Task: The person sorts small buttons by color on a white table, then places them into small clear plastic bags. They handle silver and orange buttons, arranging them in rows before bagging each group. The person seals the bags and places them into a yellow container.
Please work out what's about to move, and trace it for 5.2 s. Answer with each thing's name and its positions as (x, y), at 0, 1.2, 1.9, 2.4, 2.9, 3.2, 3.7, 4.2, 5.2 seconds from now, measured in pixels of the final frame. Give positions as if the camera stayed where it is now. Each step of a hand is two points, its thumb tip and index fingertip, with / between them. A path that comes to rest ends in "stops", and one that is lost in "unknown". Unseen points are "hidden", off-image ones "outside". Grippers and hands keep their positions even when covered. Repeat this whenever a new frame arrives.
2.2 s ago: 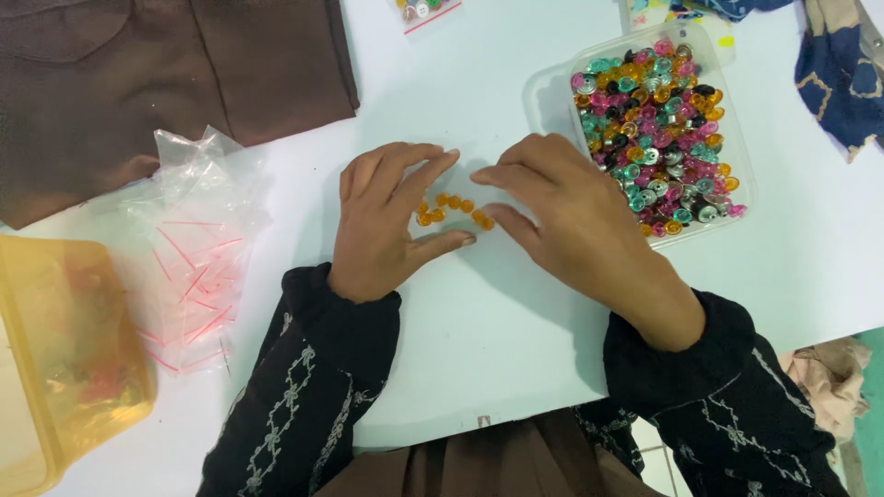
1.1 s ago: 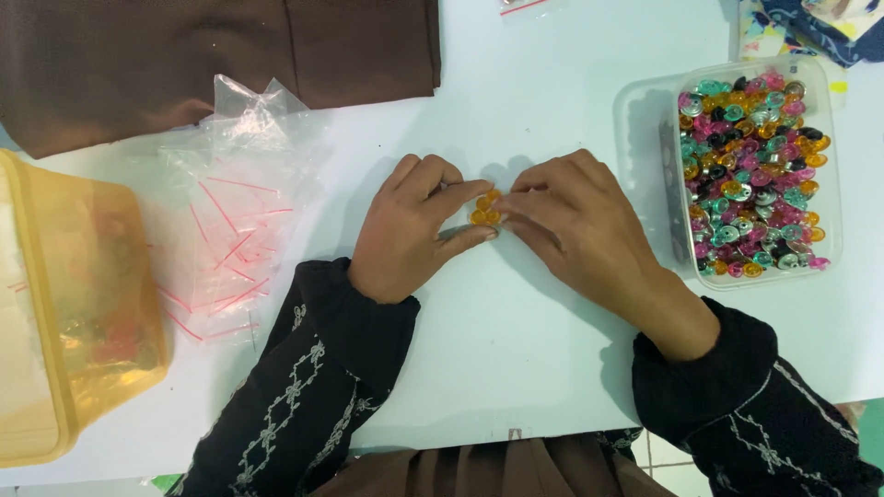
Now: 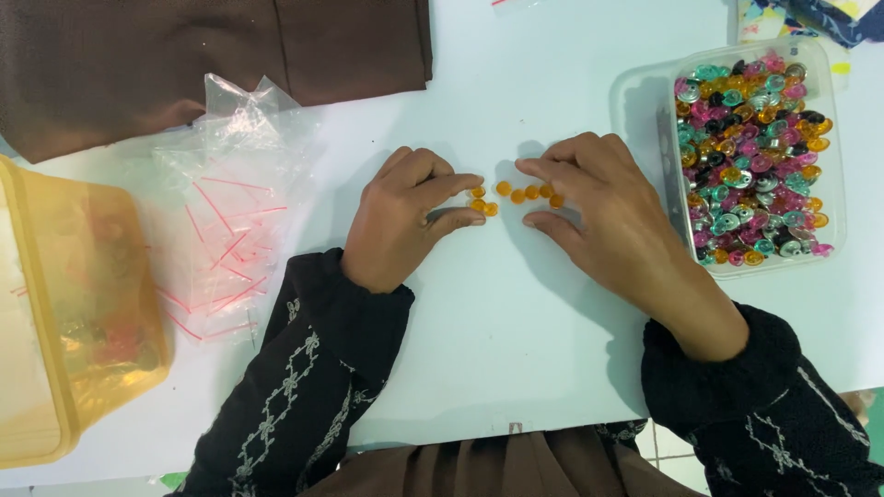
small clear zip bag: hidden hidden hidden hidden hidden hidden (160, 252) (247, 247) (457, 237)
left hand: (483, 214)/(477, 182) (502, 216)/(490, 178) (502, 220)/(493, 176) (484, 218)/(470, 174) (459, 264)/(444, 205) (226, 319)/(158, 292) (245, 325)/(182, 302) (253, 346)/(288, 270) (449, 222)/(450, 214)
right hand: (529, 215)/(523, 160) (533, 199)/(524, 164) (513, 216)/(506, 169) (511, 221)/(500, 167) (504, 232)/(492, 167) (350, 276)/(325, 228) (161, 249)/(154, 235) (282, 223)/(292, 211) (486, 212)/(487, 180)

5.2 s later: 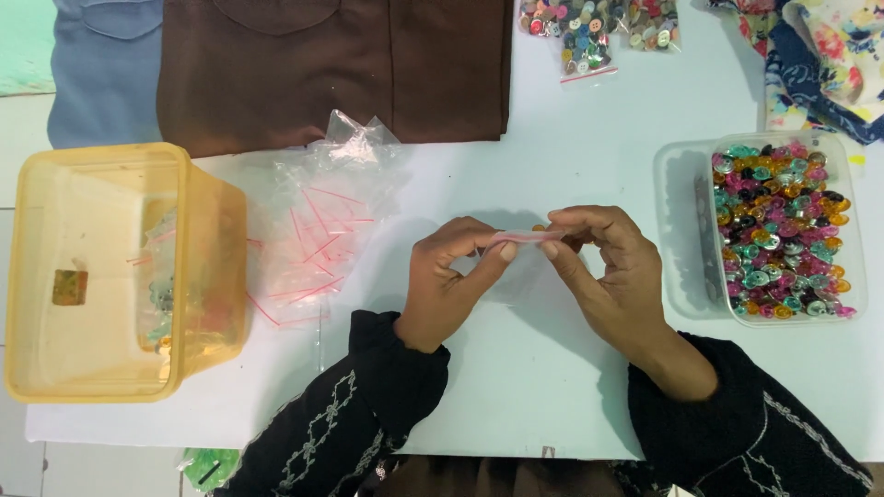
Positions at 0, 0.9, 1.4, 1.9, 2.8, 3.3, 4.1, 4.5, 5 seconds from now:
small clear zip bag: (522, 262) (513, 257) (512, 270) (516, 271) (499, 261) (501, 261) (501, 247) (483, 225) (514, 254)
left hand: (518, 249)/(519, 242) (510, 233)/(515, 221) (518, 247)/(523, 243) (523, 264)/(515, 256) (528, 279)/(525, 226) (522, 266)/(518, 231) (516, 241)/(512, 216) (506, 237)/(492, 194) (540, 278)/(535, 225)
right hand: (549, 245)/(554, 218) (547, 241)/(539, 228) (560, 236)/(544, 221) (551, 240)/(542, 224) (526, 276)/(526, 276) (514, 275)/(508, 259) (511, 275)/(503, 245) (573, 263)/(566, 202) (580, 235)/(569, 220)

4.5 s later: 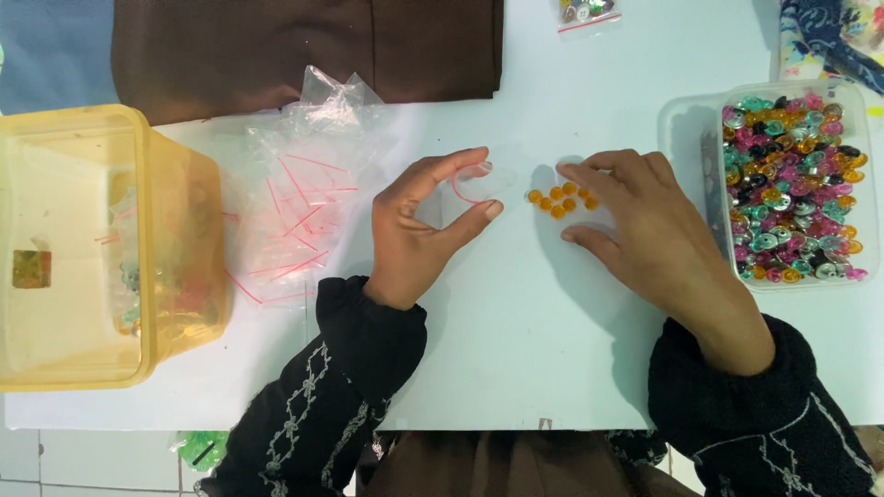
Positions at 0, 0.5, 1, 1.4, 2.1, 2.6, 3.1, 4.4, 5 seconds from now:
group of orange buttons: (562, 200) (561, 203) (562, 178) (560, 195) (549, 194) (553, 181) (496, 210) (477, 218) (489, 227)
small clear zip bag: (472, 191) (506, 222) (515, 232) (496, 209) (501, 210) (509, 234) (495, 201) (489, 207) (499, 218)
left hand: (497, 204)/(482, 157) (534, 247)/(529, 190) (544, 259)/(541, 200) (517, 228)/(511, 174) (527, 235)/(518, 176) (546, 255)/(541, 192) (521, 225)/(505, 163) (522, 228)/(508, 167) (532, 241)/(521, 181)
right hand: (570, 232)/(563, 166) (578, 201)/(566, 185) (553, 237)/(552, 230) (558, 213)/(541, 174) (559, 201)/(547, 194) (546, 231)/(540, 227) (542, 223)/(516, 201) (578, 188)/(563, 178) (567, 204)/(562, 189)

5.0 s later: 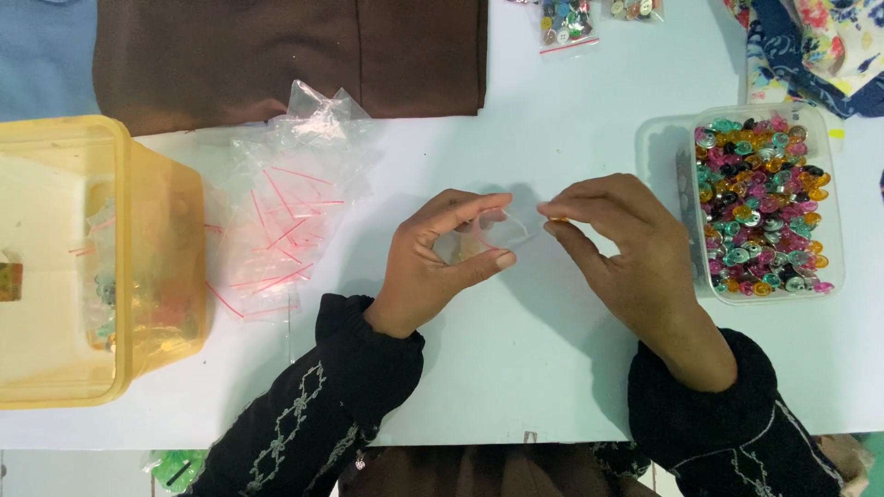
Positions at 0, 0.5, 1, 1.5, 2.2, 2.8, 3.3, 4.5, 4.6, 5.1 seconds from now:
group of orange buttons: (472, 248) (486, 264) (493, 284) (499, 236) (512, 253) (501, 288) (504, 298) (505, 288) (504, 288) (516, 262)
small clear zip bag: (483, 235) (502, 247) (496, 250) (518, 204) (521, 211) (506, 260) (507, 272) (507, 263) (506, 263) (525, 235)
left hand: (516, 258)/(505, 199) (518, 266)/(524, 217) (483, 230)/(524, 210) (512, 250)/(510, 208) (505, 243)/(503, 201) (507, 233)/(503, 219) (506, 237)/(505, 229) (491, 220)/(489, 231) (492, 221)/(490, 232) (521, 267)/(513, 208)
right hand: (550, 222)/(545, 207) (558, 244)/(551, 219) (510, 267)/(505, 264) (518, 248)/(527, 221) (523, 223)/(523, 221) (520, 232)/(512, 231) (517, 235)/(514, 238) (534, 219)/(528, 243) (534, 219)/(528, 246) (555, 214)/(535, 218)

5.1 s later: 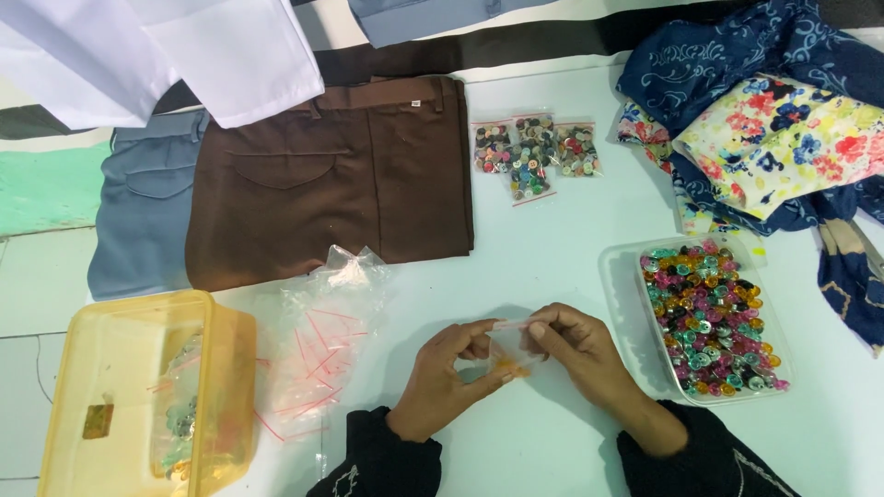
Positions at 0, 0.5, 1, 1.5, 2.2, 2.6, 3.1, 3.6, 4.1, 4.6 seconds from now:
group of orange buttons: (510, 370) (487, 353) (505, 339) (517, 334) (525, 327) (514, 337) (519, 341) (507, 328) (511, 336) (510, 338)
small clear zip bag: (514, 347) (494, 380) (494, 363) (503, 338) (501, 326) (503, 328) (505, 339) stops
left hand: (513, 375)/(502, 325) (440, 317)/(450, 298) (501, 368)/(492, 307) (486, 354)/(483, 308) (457, 321)/(474, 311) (480, 339)/(475, 297) (480, 339)/(482, 327) (471, 330)/(479, 314) stops
right hand: (536, 328)/(521, 331) (516, 354)/(500, 337) (512, 350)/(514, 339) (525, 344)/(522, 320) (543, 313)/(535, 284) (525, 330)/(522, 326) (520, 343)/(517, 315) (538, 322)/(517, 321) (535, 329)/(515, 332) (522, 330)/(527, 319)

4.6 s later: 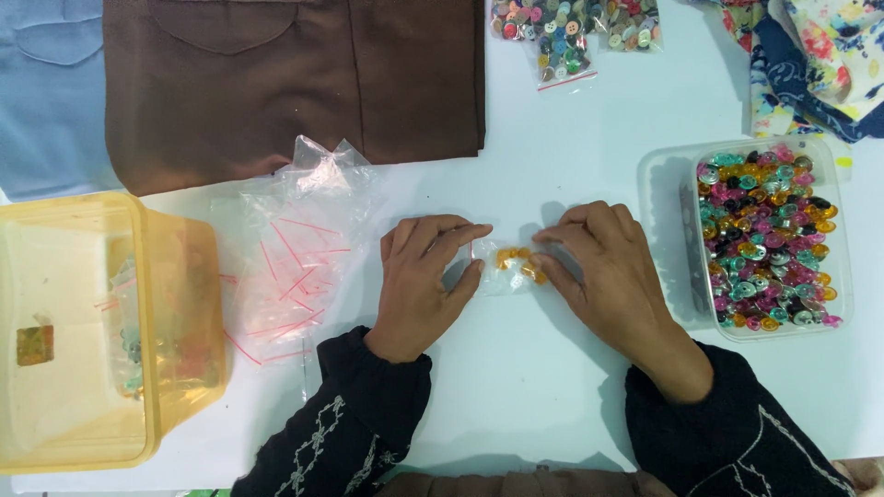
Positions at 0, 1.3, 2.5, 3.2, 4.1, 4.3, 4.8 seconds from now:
group of orange buttons: (521, 262) (541, 254) (517, 288) (517, 273) (509, 318) (506, 326) (503, 340)
small clear zip bag: (508, 265) (541, 258) (501, 277) (502, 262) (513, 299) (511, 306) (504, 319)
left hand: (477, 259)/(489, 229) (495, 272)/(512, 260) (512, 294)/(509, 239) (504, 283)/(472, 204) (502, 279)/(506, 272) (503, 278)/(506, 277) (505, 293)/(504, 284)
right hand: (536, 254)/(542, 240) (599, 230)/(556, 232) (530, 280)/(524, 254) (529, 292)/(523, 238) (531, 276)/(526, 277) (531, 276)/(528, 283) (517, 285)/(514, 283)

